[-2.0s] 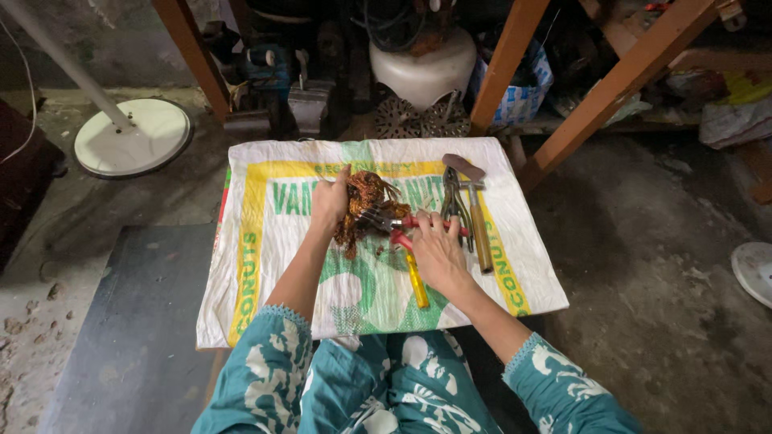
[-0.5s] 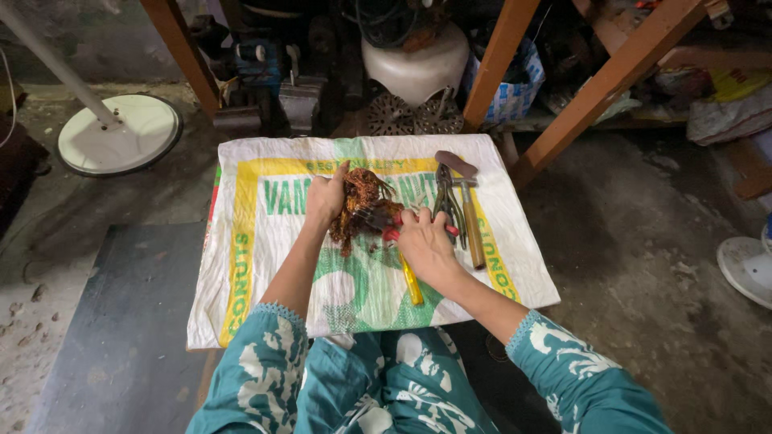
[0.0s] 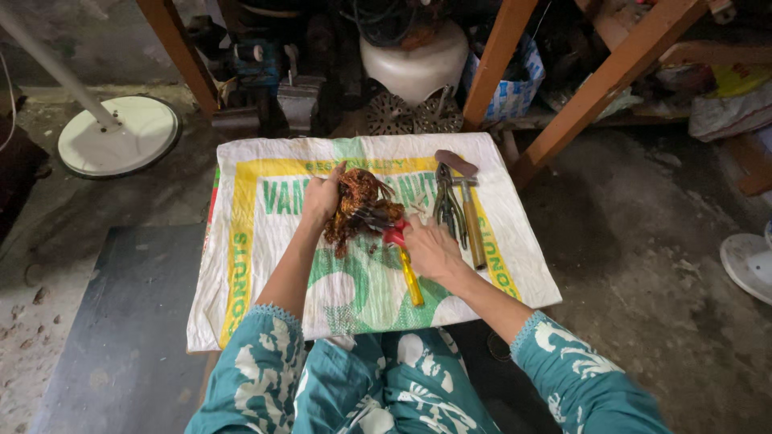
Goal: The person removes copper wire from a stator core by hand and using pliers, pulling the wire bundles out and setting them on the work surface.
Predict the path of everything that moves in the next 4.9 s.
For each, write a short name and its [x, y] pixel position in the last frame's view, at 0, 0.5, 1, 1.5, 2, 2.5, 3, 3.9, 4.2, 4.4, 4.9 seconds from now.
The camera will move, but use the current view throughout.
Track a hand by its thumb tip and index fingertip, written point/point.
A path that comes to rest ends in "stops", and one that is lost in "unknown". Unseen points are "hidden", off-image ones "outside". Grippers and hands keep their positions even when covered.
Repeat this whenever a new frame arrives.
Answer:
stator core with copper wire: [356, 207] [349, 209] [342, 210] [337, 209] [345, 208] stops
left hand: [342, 163]/[336, 193] [329, 171]/[335, 165] [312, 175]/[318, 162] [302, 177]/[321, 182] [316, 173]/[330, 182] [323, 166]/[310, 187] [327, 168]/[325, 202] [327, 164]/[321, 190] [331, 163]/[327, 198] [330, 166]/[327, 201] [316, 178]/[326, 172]

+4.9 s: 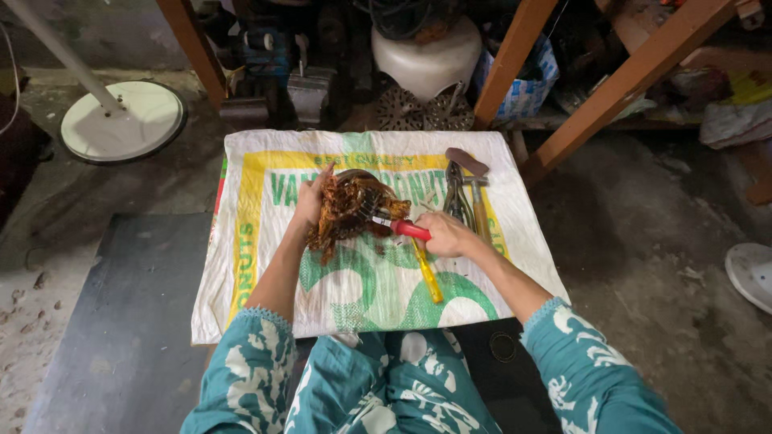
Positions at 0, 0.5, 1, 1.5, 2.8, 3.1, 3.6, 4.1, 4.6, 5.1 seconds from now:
left hand: [323, 174]/[334, 168] [314, 177]/[328, 176] [319, 170]/[328, 186] [336, 160]/[331, 190] [347, 161]/[338, 198] [347, 161]/[339, 199] [348, 162]/[339, 200] [346, 162]/[337, 199] [347, 161]/[338, 194] [338, 162]/[332, 194]
right hand: [433, 244]/[426, 247] [435, 249]/[424, 250] [426, 247]/[420, 239] [426, 233]/[426, 223] [416, 237]/[420, 231] [418, 240]/[422, 234] [431, 238]/[429, 227] [426, 242]/[425, 231] [427, 238]/[425, 227] [422, 248]/[419, 240]

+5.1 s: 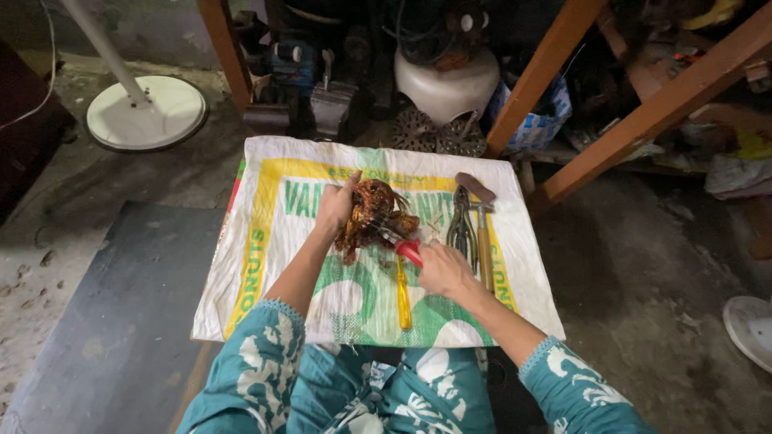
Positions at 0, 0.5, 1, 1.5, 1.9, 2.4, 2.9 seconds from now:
red-handled pliers: [407, 247] [415, 248] [420, 249] [414, 249] [442, 255] [451, 268] [451, 268]
left hand: [356, 175]/[346, 204] [335, 183]/[349, 177] [335, 191]/[344, 178] [350, 173]/[341, 198] [341, 178]/[344, 201] stops
right hand: [430, 267]/[427, 259] [437, 268]/[422, 265] [442, 268]/[438, 264] [434, 264]/[433, 256] [454, 277]/[459, 269] [391, 254]/[397, 230] [391, 258]/[393, 230]

